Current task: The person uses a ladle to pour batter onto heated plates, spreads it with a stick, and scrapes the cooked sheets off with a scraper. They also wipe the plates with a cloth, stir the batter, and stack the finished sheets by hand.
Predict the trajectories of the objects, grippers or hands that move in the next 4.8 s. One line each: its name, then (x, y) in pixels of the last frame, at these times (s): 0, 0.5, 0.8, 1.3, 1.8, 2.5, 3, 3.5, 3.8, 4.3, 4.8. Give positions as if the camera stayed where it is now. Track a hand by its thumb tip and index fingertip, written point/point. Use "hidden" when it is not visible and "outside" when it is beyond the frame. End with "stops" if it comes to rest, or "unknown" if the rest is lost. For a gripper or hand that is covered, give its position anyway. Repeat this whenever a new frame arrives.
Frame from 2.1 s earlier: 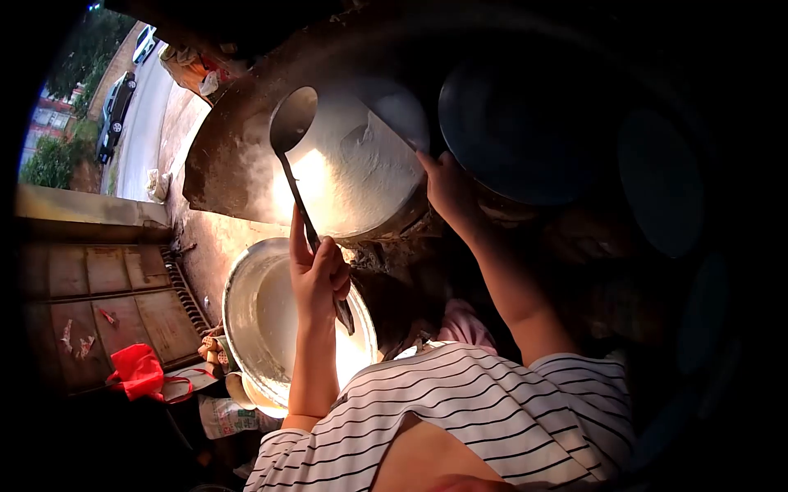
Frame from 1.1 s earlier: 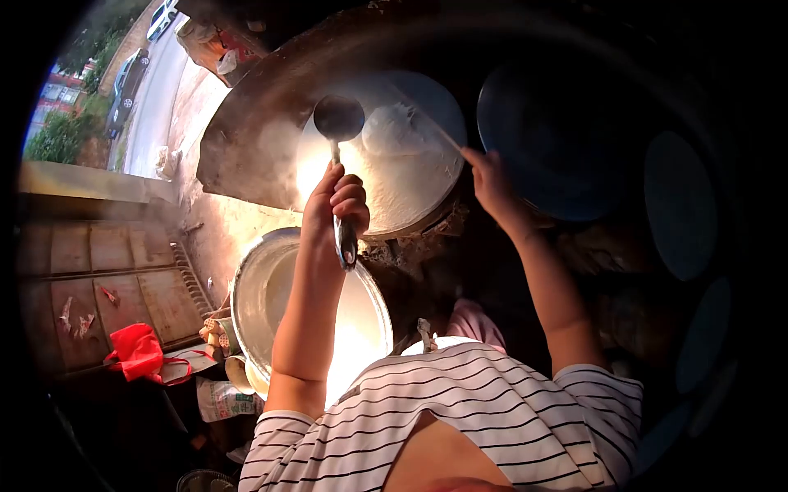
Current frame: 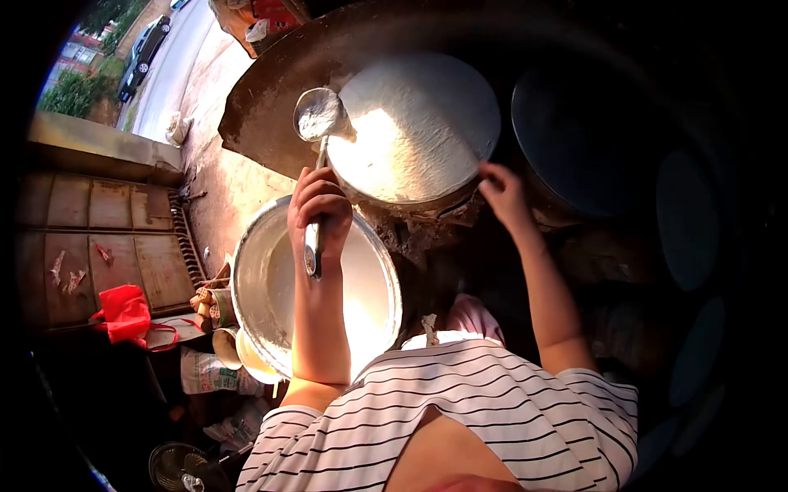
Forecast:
metal ladle: (321, 160) (475, 135) (669, 160) (650, 153) (617, 110) (585, 85) (564, 77) (578, 91) (580, 105) (589, 98) (566, 108)
long flat wooden spreading stick: (461, 140) (498, 253) (661, 220) (642, 197) (662, 161) (652, 150) (622, 123) (601, 95) (618, 120) (614, 118) (585, 109)
left hand: (307, 165)/(297, 191) (434, 142)/(408, 198) (658, 158)/(650, 167) (652, 171)/(642, 146) (613, 131)/(613, 106) (568, 113)/(574, 88) (564, 122)/(557, 88) (591, 144)/(570, 107) (601, 166)/(572, 130) (614, 156)/(581, 121) (591, 166)/(560, 130)
right hand: (483, 183)/(481, 165) (527, 311)/(529, 285) (641, 257)/(649, 244) (627, 226)/(636, 214) (646, 212)/(654, 197) (634, 204)/(641, 188) (616, 181)/(618, 164) (615, 151)/(611, 139) (638, 144)/(634, 135) (637, 134)/(630, 124) (625, 145)/(618, 138)

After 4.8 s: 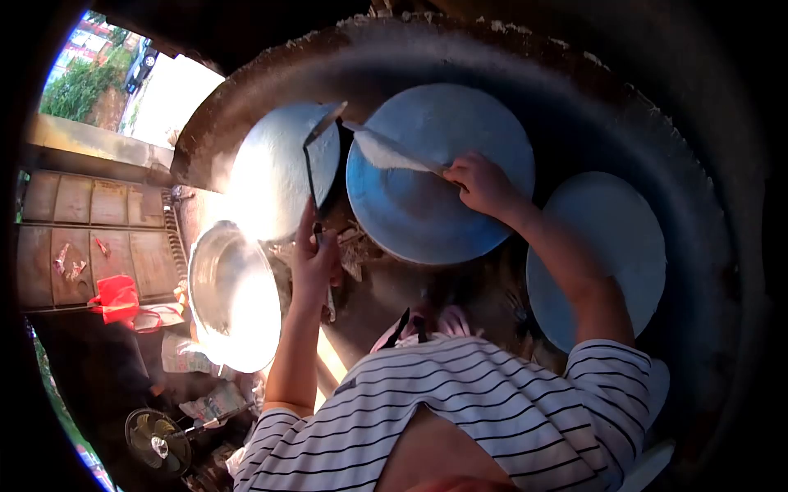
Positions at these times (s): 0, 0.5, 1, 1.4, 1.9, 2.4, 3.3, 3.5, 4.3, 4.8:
metal ladle: (309, 178) (293, 210) (333, 246) (347, 261) (216, 265) (216, 272) (322, 245) (362, 231) (382, 195) (363, 213)
long flat wooden spreading stick: (403, 151) (411, 189) (429, 197) (435, 232) (347, 235) (377, 270) (493, 248) (449, 271) (522, 245) (467, 221)
left hand: (332, 233)/(310, 199) (313, 260)/(295, 226) (337, 298)/(327, 264) (345, 323)/(336, 286) (240, 318)/(219, 276) (239, 325)/(222, 285) (329, 315)/(319, 265) (359, 308)/(350, 258) (378, 265)/(377, 208) (356, 228)/(364, 210)
right hand: (468, 185)/(455, 178) (489, 207)/(473, 198) (498, 218)/(481, 207) (500, 281)/(491, 269) (345, 253)/(350, 249) (369, 283)/(379, 273) (493, 303)/(497, 287) (464, 321)/(463, 309) (515, 290)/(523, 272) (494, 268)/(494, 250)

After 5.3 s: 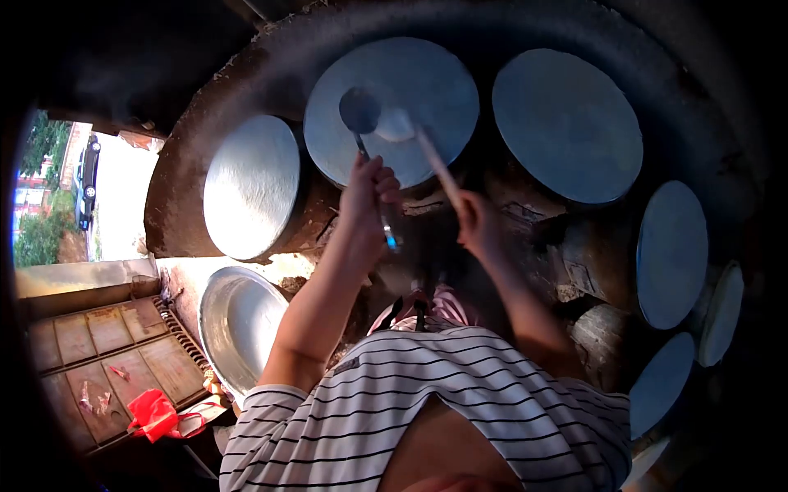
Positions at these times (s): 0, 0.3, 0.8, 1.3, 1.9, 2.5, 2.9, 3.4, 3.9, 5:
metal ladle: (363, 153) (366, 172) (177, 333) (277, 326) hidden hidden hidden hidden hidden hidden
long flat wooden spreading stick: (433, 157) (407, 150) (435, 195) (451, 234) (437, 223) (649, 250) (665, 107) (614, 50) (640, 44) (714, 397)
thin round cooked sheet: (568, 125) (568, 125) (568, 125) (568, 125) (568, 125) (568, 125) (568, 125) (564, 130) (583, 113) (690, 338)
left hand: (375, 153)/(371, 165) (362, 169)/(357, 195) (187, 326)/(197, 342) (273, 309)/(286, 308) (243, 259)/(240, 252) (548, 182)/(555, 172) (565, 126)/(564, 113) (535, 45)/(533, 38) (535, 31)/(532, 31) (759, 272)/(761, 264)
right hand: (463, 209)/(460, 196) (439, 190)/(436, 170) (448, 226)/(449, 207) (462, 293)/(468, 271) (466, 275)/(472, 259) (626, 311)/(637, 308) (655, 181)/(663, 187) (634, 112)/(636, 111) (656, 104)/(666, 112) (674, 411)/(673, 413)

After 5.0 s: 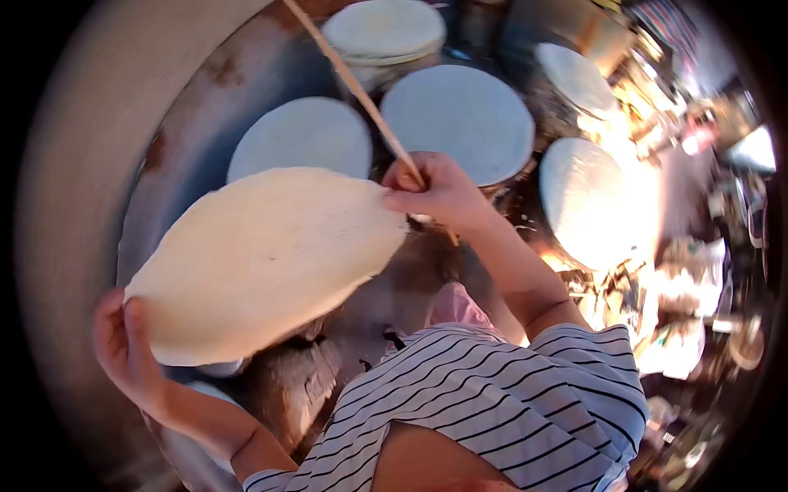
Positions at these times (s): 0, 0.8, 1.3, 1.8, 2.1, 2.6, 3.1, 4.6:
long flat wooden spreading stick: (363, 100) (646, 89) (615, 108) (502, 113) (344, 148) (295, 168) (251, 373) hidden
thin round cooked sheet: (265, 261) (583, 76) (577, 84) stops
left hand: (127, 304)/(123, 292) (571, 64)/(575, 61) (517, 93)/(518, 86) (434, 210)/(424, 194) (327, 302)/(318, 288) (362, 310)/(351, 295) (368, 398)/(352, 389) outside
right hand: (385, 204)/(397, 193) (630, 103)/(628, 97) (604, 121)/(599, 116) (493, 138)/(485, 126) (395, 187)/(395, 187) (324, 241)/(332, 240) (327, 387)/(340, 382) (559, 343)/(555, 338)

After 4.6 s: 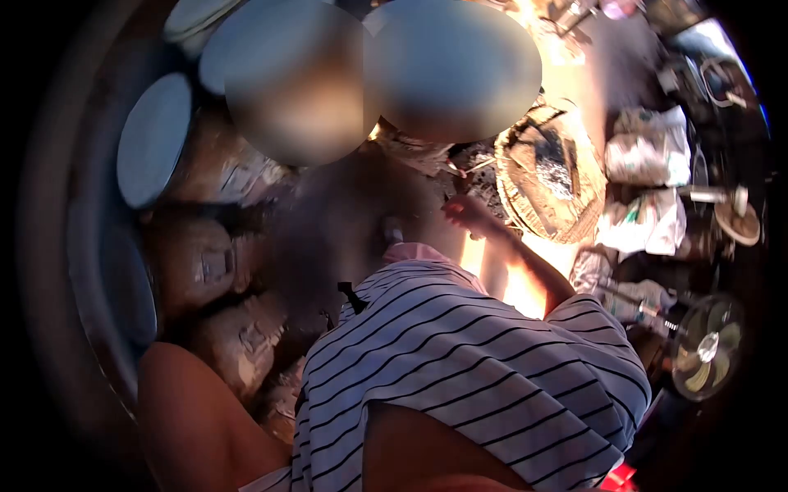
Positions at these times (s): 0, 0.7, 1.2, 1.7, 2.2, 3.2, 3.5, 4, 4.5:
thin round cooked sheet: (271, 52) (271, 52) (271, 52) (271, 52) (271, 52) (268, 42) (256, 23) (255, 26) (263, 31)
dark flat metal scraper: hidden hidden (566, 98) (341, 9) outside outside outside outside outside
left hand: outside outside/(506, 397) outside/(291, 393) unknown
right hand: (448, 216)/(442, 212) (567, 182)/(576, 182) (565, 116)/(572, 111) (357, 14)/(357, 10) outside outside outside outside outside

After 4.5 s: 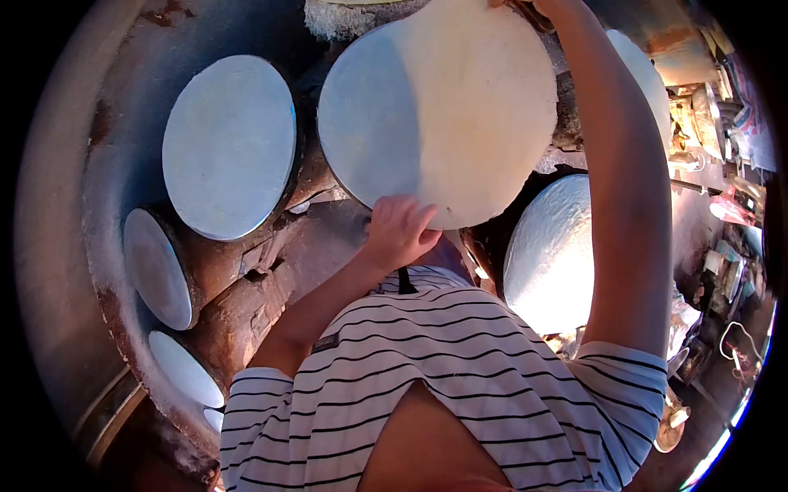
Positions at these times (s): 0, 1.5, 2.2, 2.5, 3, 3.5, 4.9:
thin round cooked sheet: (440, 113) (449, 86) (475, 38) (445, 20) outside outside (650, 103)
dark flat metal scraper: (532, 14) (388, 148) (369, 78) (387, 77) (364, 63) (472, 176) (684, 162)
left hand: (432, 228)/(433, 208) (361, 107)/(345, 107) (377, 15)/(358, 12) outside outside outside (540, 15)/(535, 4)
right hand: (495, 8)/outside (403, 178)/(404, 171) (377, 104)/(380, 103) (403, 102)/(402, 96) (380, 83)/(381, 81) (454, 181)/(471, 165) (664, 152)/(663, 158)

